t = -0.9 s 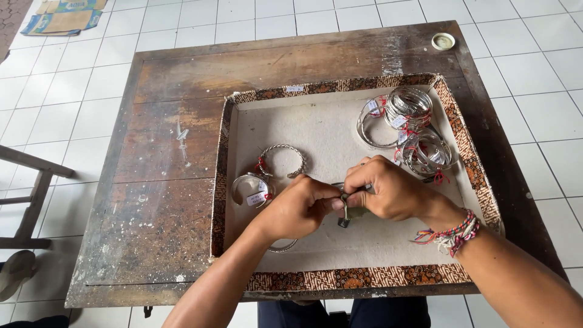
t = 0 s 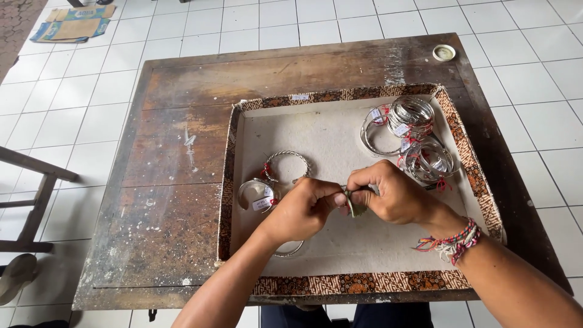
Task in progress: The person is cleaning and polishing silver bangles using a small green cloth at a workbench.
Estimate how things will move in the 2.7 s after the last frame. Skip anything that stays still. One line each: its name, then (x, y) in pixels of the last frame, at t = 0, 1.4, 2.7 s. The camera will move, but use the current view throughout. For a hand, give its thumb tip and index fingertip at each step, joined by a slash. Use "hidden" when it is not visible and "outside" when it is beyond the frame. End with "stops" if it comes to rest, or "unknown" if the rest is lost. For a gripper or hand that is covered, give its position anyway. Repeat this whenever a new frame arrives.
silver bangle with red string: (347, 197) (357, 252) (348, 235)
small green cloth: (357, 207) (385, 251) (374, 236)
left hand: (349, 194)/(338, 216) (347, 251)/(369, 265) (342, 233)/(358, 248)
right hand: (344, 197)/(351, 212) (377, 253)/(389, 252) (365, 238)/(371, 242)

